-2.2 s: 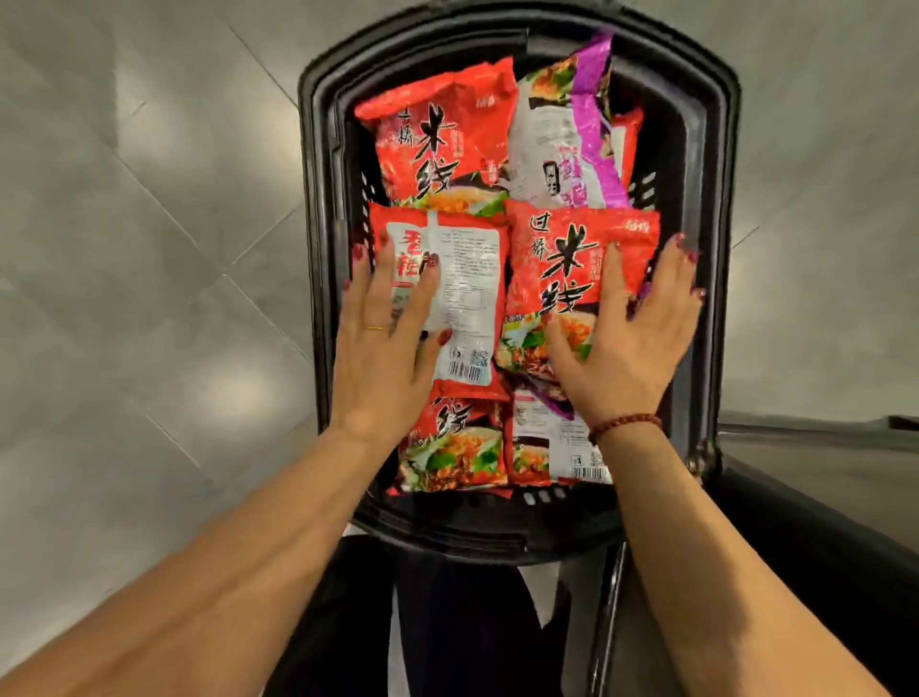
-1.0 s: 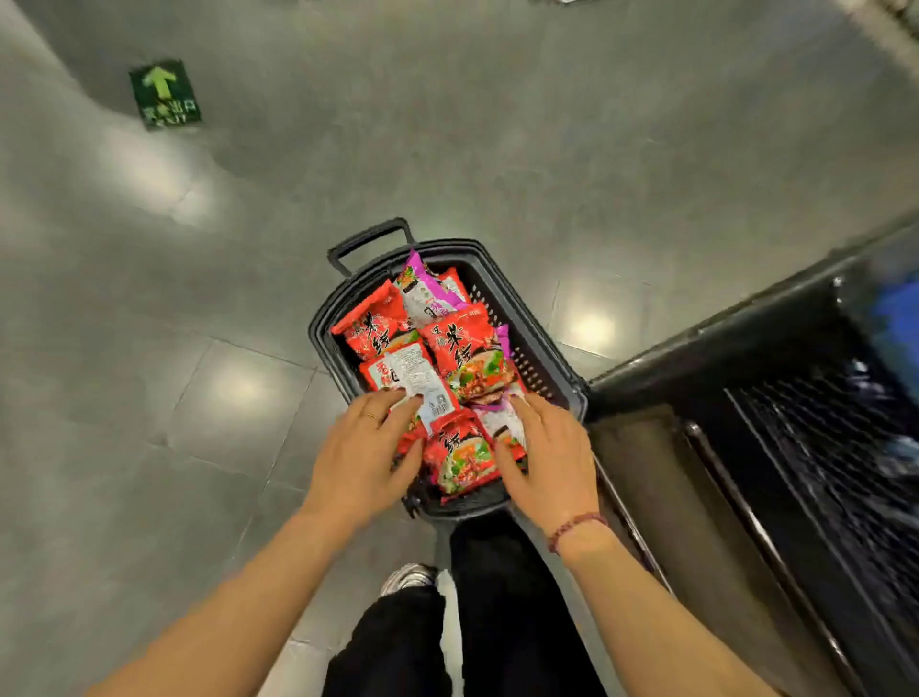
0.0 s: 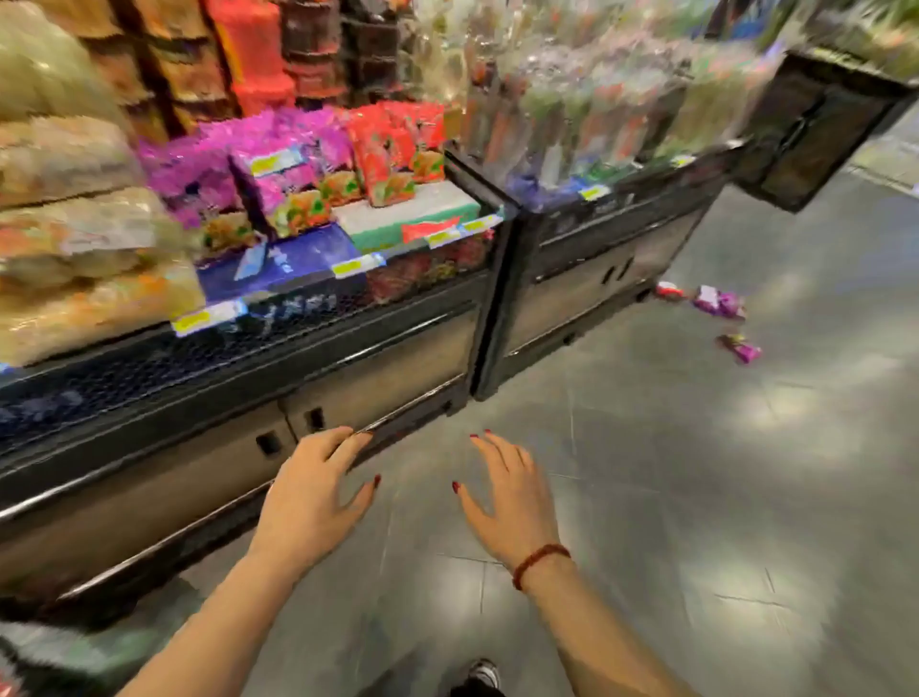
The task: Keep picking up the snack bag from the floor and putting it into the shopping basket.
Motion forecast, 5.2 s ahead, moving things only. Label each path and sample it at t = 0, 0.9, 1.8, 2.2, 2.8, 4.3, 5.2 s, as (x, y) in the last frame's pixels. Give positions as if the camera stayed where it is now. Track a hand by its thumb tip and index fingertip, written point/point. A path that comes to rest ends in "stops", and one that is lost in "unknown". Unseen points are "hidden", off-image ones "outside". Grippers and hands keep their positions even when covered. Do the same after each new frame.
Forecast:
purple snack bag with white label: (708, 299) (708, 299) (708, 299) (708, 299) (708, 299) (713, 300) (798, 176)
purple snack bag: (729, 305) (729, 305) (729, 305) (729, 305) (729, 305) (737, 306) (832, 181)
left hand: (372, 487)/(365, 443) (720, 350)/(723, 325) (820, 236)/(820, 222) (821, 210)/(817, 201) (819, 177)/(812, 173) (718, 302)/(712, 295) (802, 179)/(802, 168)
right hand: (457, 483)/(470, 441) (834, 395)/(857, 380) (883, 269)/(897, 261) (873, 234)/(883, 228) (855, 205)/(861, 203) (728, 307)/(743, 309) (829, 189)/(840, 176)

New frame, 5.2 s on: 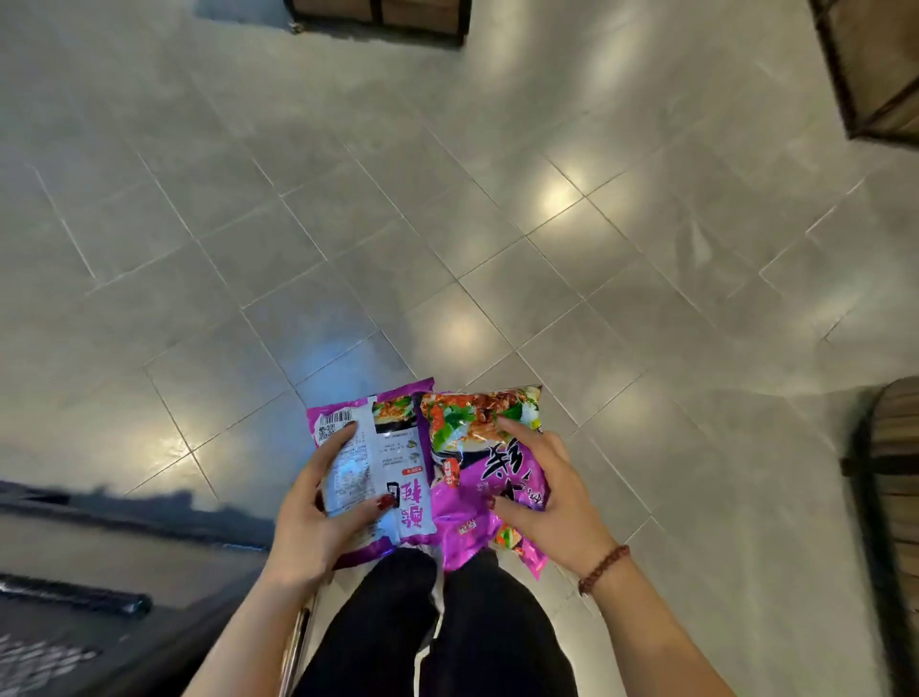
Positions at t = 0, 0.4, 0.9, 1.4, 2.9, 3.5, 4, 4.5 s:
purple snack bag with white label: (373, 471) (362, 591) outside hidden hidden hidden hidden hidden
purple snack bag: (481, 467) (546, 556) outside hidden hidden hidden hidden hidden
left hand: (390, 510)/(365, 434) (401, 625)/(322, 522) outside unknown
right hand: (487, 498)/(493, 426) (530, 588)/(542, 471) outside unknown

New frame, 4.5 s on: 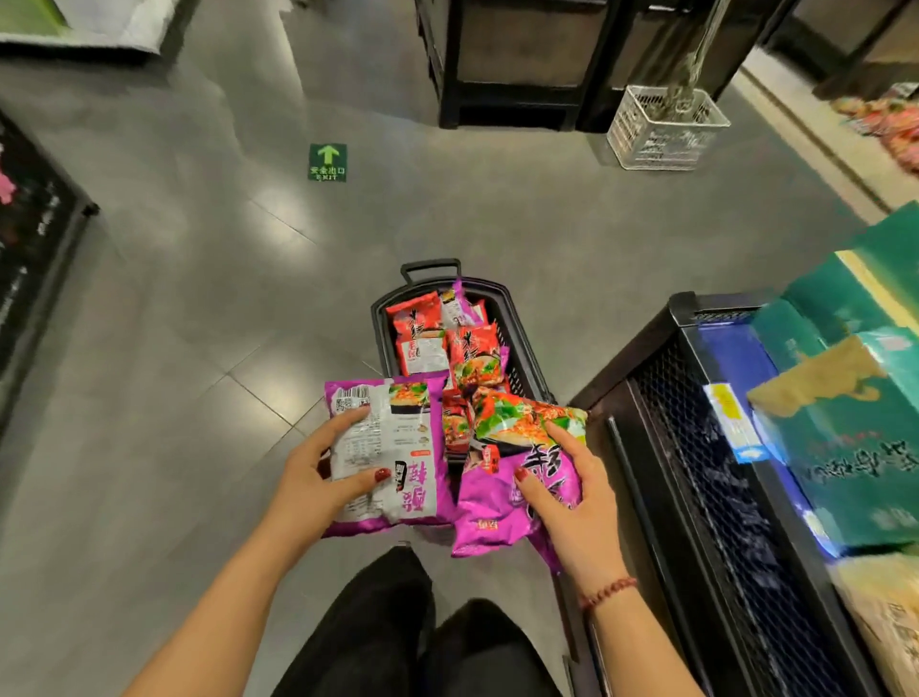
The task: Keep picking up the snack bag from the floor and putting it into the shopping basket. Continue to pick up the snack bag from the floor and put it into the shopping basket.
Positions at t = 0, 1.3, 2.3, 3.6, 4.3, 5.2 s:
purple snack bag with white label: (388, 453) (443, 411) (475, 390) hidden hidden hidden
purple snack bag: (520, 471) (492, 398) (500, 371) hidden hidden hidden
left hand: (384, 478)/(369, 414) (462, 426)/(448, 393) (476, 394)/(478, 380) unknown
right hand: (517, 473)/(542, 423) (476, 409)/(481, 383) (520, 419)/(533, 406) unknown

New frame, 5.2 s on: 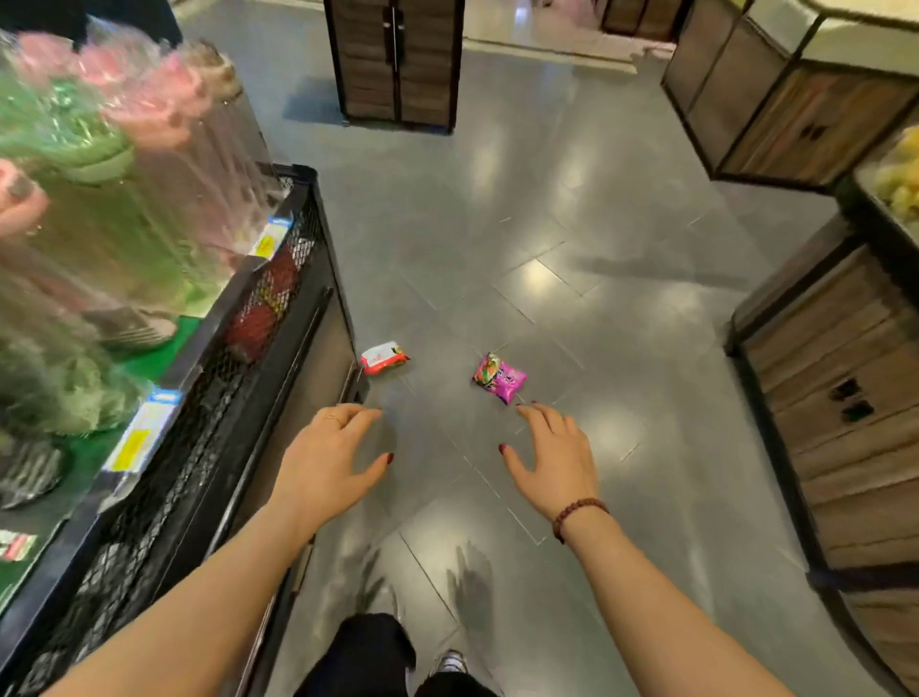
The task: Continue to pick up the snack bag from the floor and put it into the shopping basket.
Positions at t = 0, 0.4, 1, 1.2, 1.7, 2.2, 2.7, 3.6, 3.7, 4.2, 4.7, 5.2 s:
red snack bag: (383, 358) (383, 358) (383, 358) (383, 358) (383, 358) (385, 352) (423, 305) (382, 124) (386, 125) (424, 214) (528, 333) (672, 603)
purple snack bag: (500, 378) (500, 378) (500, 378) (500, 378) (500, 378) (496, 376) (471, 316) (413, 114) (414, 113) (419, 177) (490, 309) (620, 541)
left hand: (387, 459)/(375, 421) (397, 307)/(391, 295) (426, 250)/(413, 256) (422, 272)/(409, 269) (406, 352)/(396, 330) (393, 364)/(392, 345) (432, 310)/(422, 293) (392, 101)/(377, 112) (390, 92)/(369, 114) (398, 181)/(380, 208) (509, 291)/(471, 364) (677, 664)/(652, 681)
right hand: (505, 445)/(519, 408) (491, 321)/(504, 302) (504, 280)/(509, 270) (496, 292)/(501, 286) (482, 368)/(488, 351) (481, 385)/(483, 363) (457, 314)/(473, 298) (395, 104)/(392, 119) (394, 104)/(387, 123) (401, 176)/(381, 204) (476, 329)/(451, 341) (647, 597)/(582, 628)

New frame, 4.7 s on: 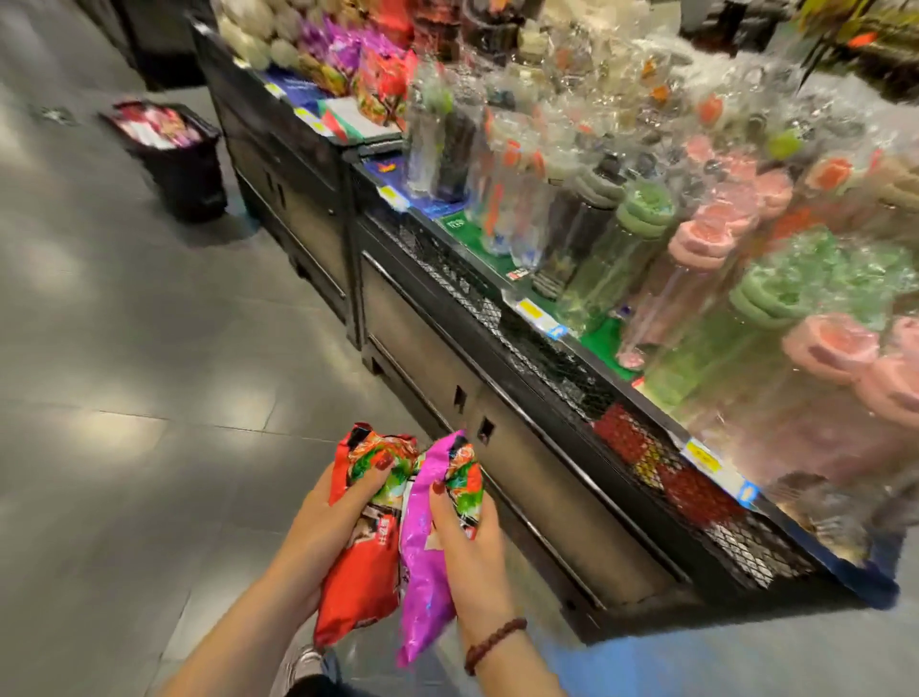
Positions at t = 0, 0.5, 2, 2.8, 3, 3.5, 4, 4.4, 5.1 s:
red snack bag: (368, 529) (127, 424) (20, 118) (64, 65) (68, 63) (92, 68) (126, 123) (135, 139) (140, 143)
purple snack bag: (437, 539) (186, 407) (70, 95) (105, 55) (109, 51) (132, 59) (170, 110) (174, 123) (173, 127)
left hand: (400, 472)/(393, 448) (124, 356)/(141, 360) (4, 77)/(9, 88) (52, 29)/(57, 43) (57, 31)/(61, 40) (83, 41)/(83, 47) (129, 102)/(113, 107) (140, 122)/(137, 119) (136, 122)/(141, 126)
right hand: (424, 494)/(439, 478) (152, 370)/(199, 367) (52, 80)/(70, 92) (91, 43)/(105, 53) (95, 38)/(110, 48) (115, 45)/(134, 57) (154, 107)/(173, 103) (158, 115)/(173, 117) (157, 118)/(169, 120)

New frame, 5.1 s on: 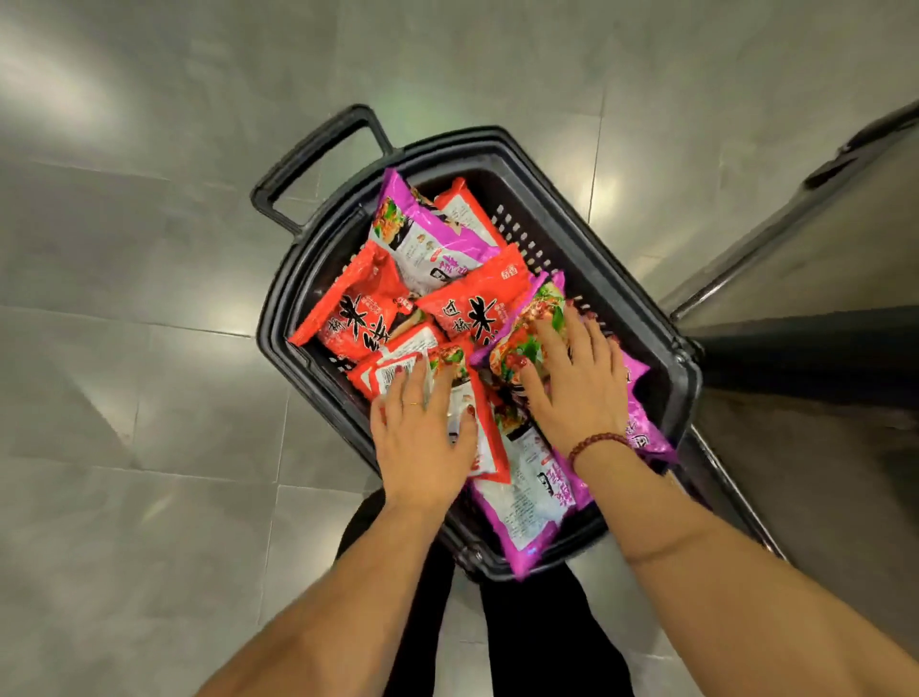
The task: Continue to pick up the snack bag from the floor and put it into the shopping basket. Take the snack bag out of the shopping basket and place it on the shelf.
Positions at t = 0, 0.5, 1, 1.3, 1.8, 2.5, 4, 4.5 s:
black shopping basket: (477, 352) (477, 352) (477, 352) (477, 352) (477, 352) (477, 352) (447, 395) (544, 666)
purple snack bag: (567, 366) (600, 387) stops
left hand: (468, 412)/(449, 368) outside/(299, 563) unknown
right hand: (525, 360)/(541, 318) (595, 604)/(621, 507) outside/(229, 556) outside (427, 186)/(593, 138) (690, 347)/(741, 444) (329, 551)/(283, 521) outside

